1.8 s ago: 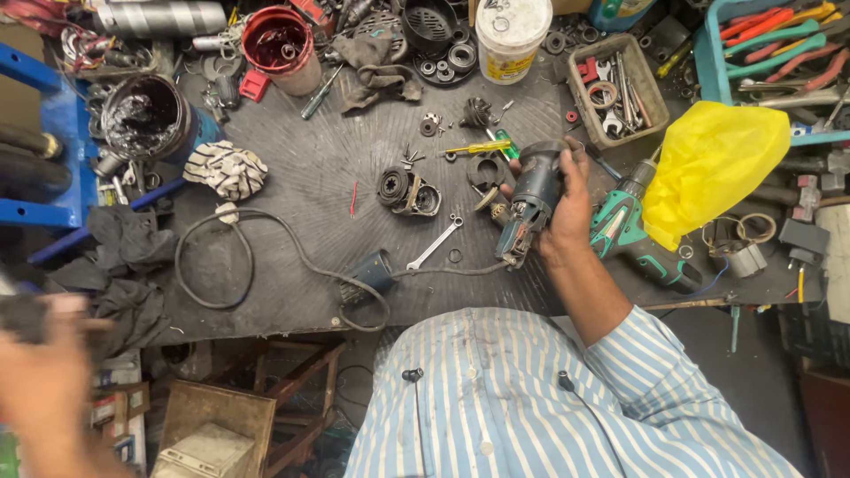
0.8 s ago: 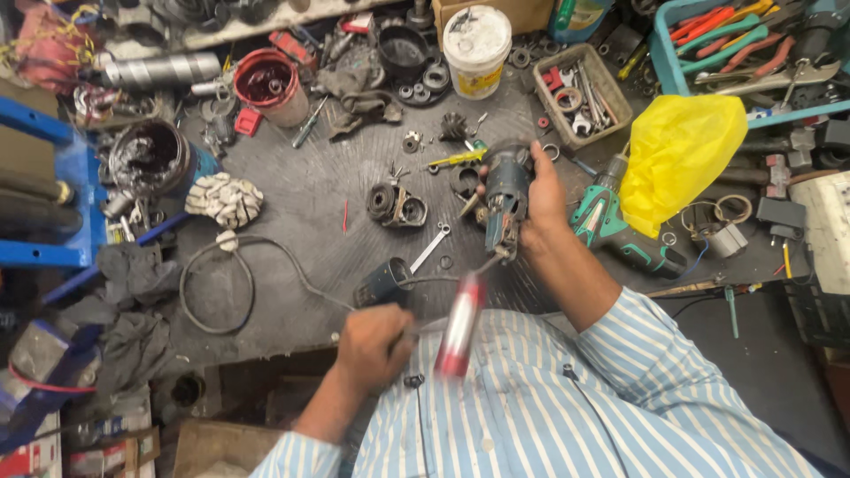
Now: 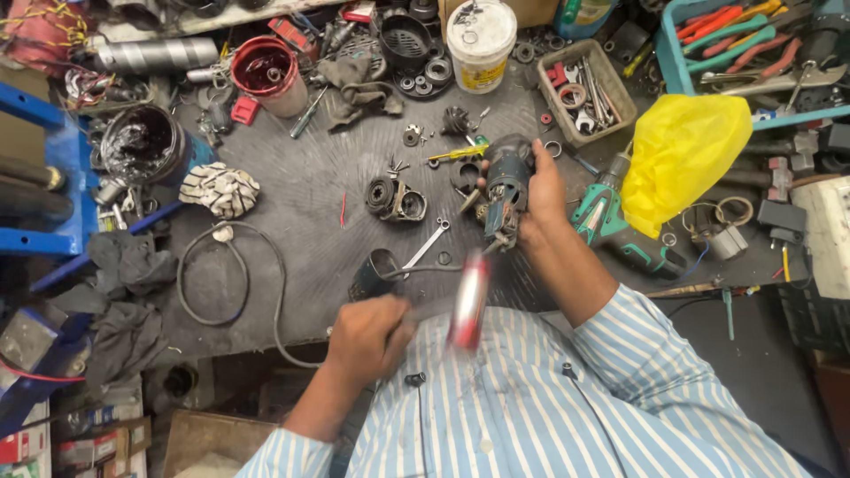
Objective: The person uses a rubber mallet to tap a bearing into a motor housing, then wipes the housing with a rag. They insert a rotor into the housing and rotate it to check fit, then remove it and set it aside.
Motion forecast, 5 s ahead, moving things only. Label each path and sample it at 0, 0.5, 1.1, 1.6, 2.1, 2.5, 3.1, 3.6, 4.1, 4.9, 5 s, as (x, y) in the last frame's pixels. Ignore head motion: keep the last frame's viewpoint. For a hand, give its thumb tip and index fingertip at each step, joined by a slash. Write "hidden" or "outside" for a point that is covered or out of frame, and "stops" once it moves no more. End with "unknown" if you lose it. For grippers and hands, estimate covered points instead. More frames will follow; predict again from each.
mallet with red tips and silver head: (444, 307) (449, 290) (433, 320) (432, 337) (455, 410) (407, 345) (367, 284) (418, 331) (424, 397) (409, 413) (418, 360)
dark teal motor housing with power cord: (507, 186) (502, 187) (496, 194) (504, 179) (501, 178) (514, 184) (510, 306) (508, 309) (496, 318) (492, 327) (487, 325)
left hand: (415, 326)/(407, 320) (411, 324)/(407, 315) (406, 318)/(406, 317) (417, 338)/(412, 331) (436, 360)/(427, 346) (413, 333)/(406, 328) (371, 321)/(391, 321) (401, 363)/(395, 332) (379, 401)/(414, 369) (366, 424)/(398, 380) (356, 411)/(399, 369)
right hand: (537, 141)/(499, 152) (534, 146)/(494, 158) (528, 146)/(491, 154) (537, 140)/(498, 151) (533, 143)/(498, 149) (572, 126)/(507, 119) (478, 345)/(551, 273) (508, 337)/(490, 292) (492, 349)/(481, 298) (486, 358)/(474, 302) (481, 360)/(469, 299)

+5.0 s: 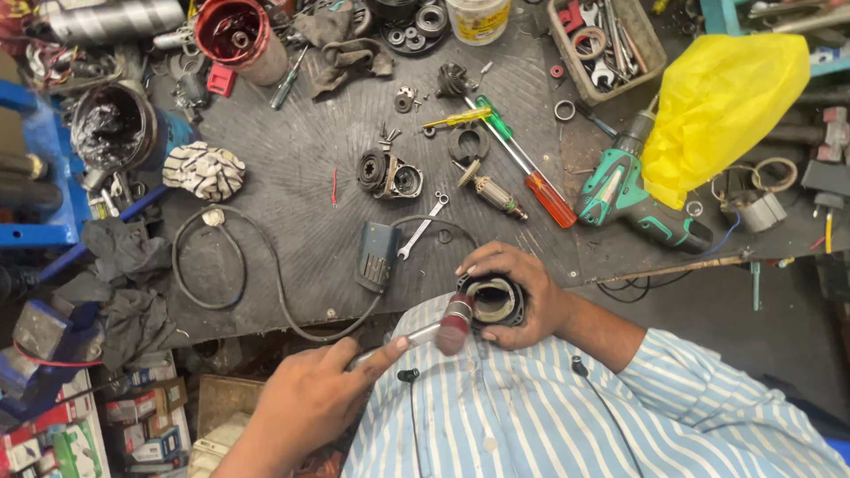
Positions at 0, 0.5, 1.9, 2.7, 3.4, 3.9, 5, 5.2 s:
mallet with red tips and silver head: (424, 335) (335, 254) (335, 233) (340, 227) (325, 228) (309, 232) (454, 257) (446, 319)
dark teal motor housing with power cord: (493, 300) (499, 302) (519, 264) (512, 269) (497, 278) (499, 258) (553, 169) (549, 169)
left hand: (364, 384)/(404, 345) (322, 303)/(309, 265) (342, 280)/(324, 252) (350, 286)/(328, 251) (348, 278)/(323, 245) (313, 272)/(294, 269) (442, 285)/(435, 267) (443, 323)/(428, 307)
right hand: (487, 335)/(473, 274) (490, 338)/(479, 276) (498, 292)/(515, 253) (484, 293)/(504, 258) (468, 312)/(488, 255) (470, 279)/(491, 261) (589, 114)/(555, 116) (587, 112)/(551, 117)

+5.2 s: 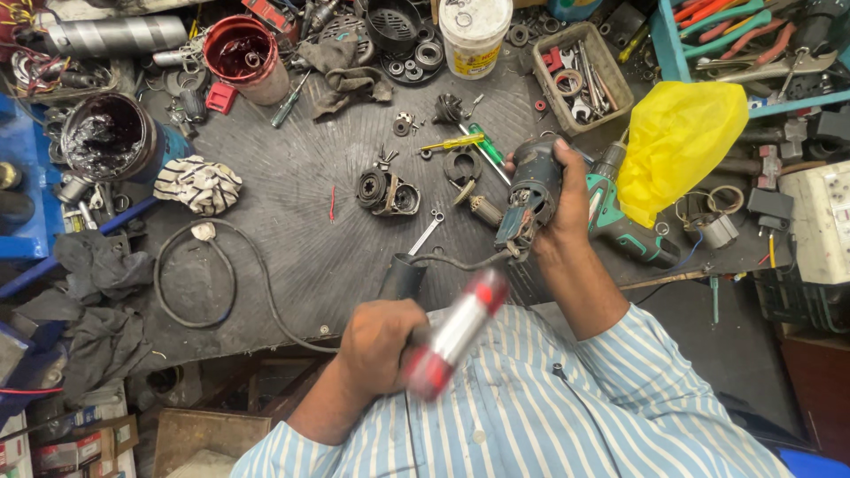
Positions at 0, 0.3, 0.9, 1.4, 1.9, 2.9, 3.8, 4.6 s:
mallet with red tips and silver head: (440, 335) (450, 280) (449, 330) (421, 361) (448, 310) (451, 310) (407, 275) (427, 280)
dark teal motor housing with power cord: (530, 194) (525, 195) (518, 205) (521, 201) (515, 204) (513, 206) (488, 320) (468, 322)
left hand: (437, 339)/(422, 323) (430, 306)/(418, 290) (423, 333)/(420, 314) (419, 342)/(410, 340) (420, 323)/(412, 319) (421, 327)/(412, 318) (441, 350)/(421, 300) (438, 331)/(433, 288)
right hand: (564, 143)/(531, 148) (554, 145)/(522, 149) (545, 149)/(516, 156) (546, 149)/(515, 157) (540, 150)/(510, 160) (539, 153)/(513, 163) (557, 357)/(526, 284) (443, 328)/(452, 276)

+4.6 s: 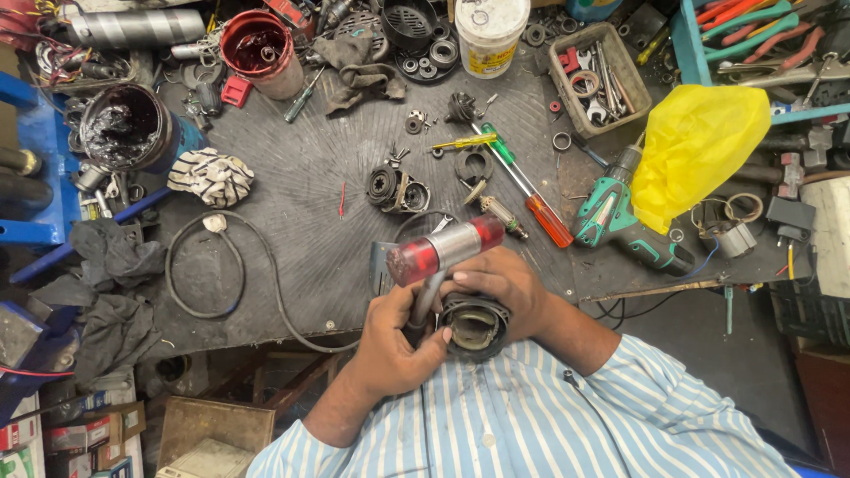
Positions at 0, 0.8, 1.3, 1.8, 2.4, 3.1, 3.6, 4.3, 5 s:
mallet with red tips and silver head: (434, 279) (426, 259) (427, 232) (439, 226) (423, 224) (431, 221) (439, 208) (448, 217) (325, 203)
dark teal motor housing with power cord: (474, 323) (463, 318) (452, 304) (460, 297) (453, 292) (460, 286) (463, 278) (476, 308) (472, 288)
thin dark metal punch: hidden hidden hidden hidden hidden hidden (640, 46) (483, 277) (467, 266)
left hand: (444, 331)/(440, 288) (440, 314)/(434, 288) (429, 301)/(429, 266) (437, 295)/(441, 259) (428, 290)/(427, 257) (437, 286)/(437, 257) (438, 280)/(446, 243) (439, 268)/(457, 240) (339, 259)/(345, 231)
right hand: (448, 328)/(460, 276) (441, 337)/(455, 280) (448, 352)/(437, 254) (469, 350)/(448, 238) (605, 83)/(617, 65) (602, 96)/(627, 69) (616, 54)/(642, 39) (475, 283)/(467, 277) (454, 275)/(451, 267)

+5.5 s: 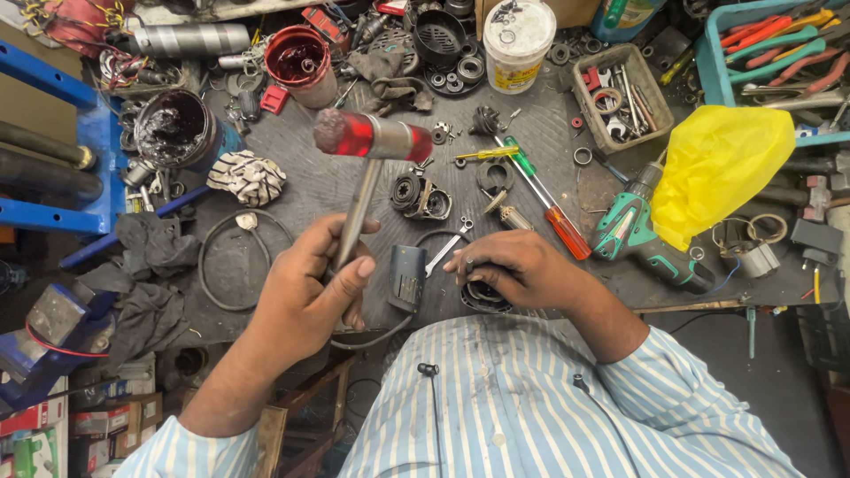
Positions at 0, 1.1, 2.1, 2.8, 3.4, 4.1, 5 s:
mallet with red tips and silver head: (361, 193) (371, 228) (344, 271) (411, 264) (457, 252) (433, 249) (396, 254)
dark teal motor housing with power cord: (487, 292) (482, 294) (482, 296) (472, 292) (475, 295) (474, 280) (471, 295)
thin dark metal punch: (481, 267) (475, 274) (476, 271) (510, 253) (528, 282) (491, 276) (517, 268)
left hand: (370, 265)/(373, 231) (337, 276)/(335, 250) (313, 312)/(310, 273) (427, 339)/(404, 276) (489, 339)/(456, 269) (401, 291)/(407, 264) (379, 292)/(375, 275)
right hand: (472, 277)/(467, 269) (464, 288)/(457, 278) (466, 290)/(453, 278) (486, 270)/(485, 258) (514, 298)/(510, 288) (486, 277)/(486, 274) (510, 284)/(502, 282)

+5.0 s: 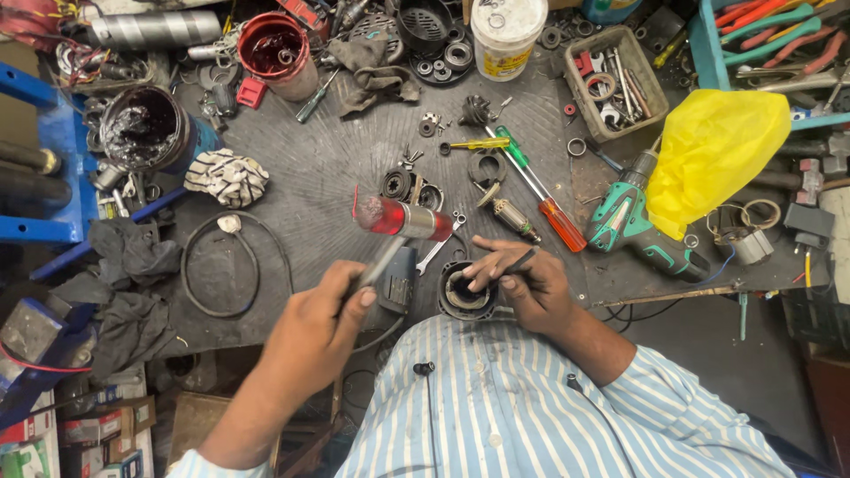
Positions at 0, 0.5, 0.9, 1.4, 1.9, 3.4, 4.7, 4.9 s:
mallet with red tips and silver head: (388, 252) (442, 248) (449, 235) (447, 230) (395, 229) (360, 392) (391, 279) (408, 290)
dark teal motor housing with power cord: (466, 291) (481, 286) (492, 278) (501, 272) (547, 181) (501, 171) (521, 180) (498, 176)
thin dark metal punch: (513, 264) (532, 241) (548, 219) (571, 191) stops
left hand: (372, 292)/(367, 275) (470, 315)/(435, 269) (479, 308)/(446, 262) (467, 276)/(451, 248) (398, 274)/(397, 246) (393, 331)/(398, 329) (389, 307)/(392, 294) (400, 313)/(398, 308)
right hand: (506, 279)/(497, 276) (513, 254)/(511, 246) (548, 207)/(576, 174) (482, 297)/(501, 271) (588, 145)/(553, 145) (537, 127)/(500, 134) (561, 141)/(513, 129) (532, 129)/(492, 126)

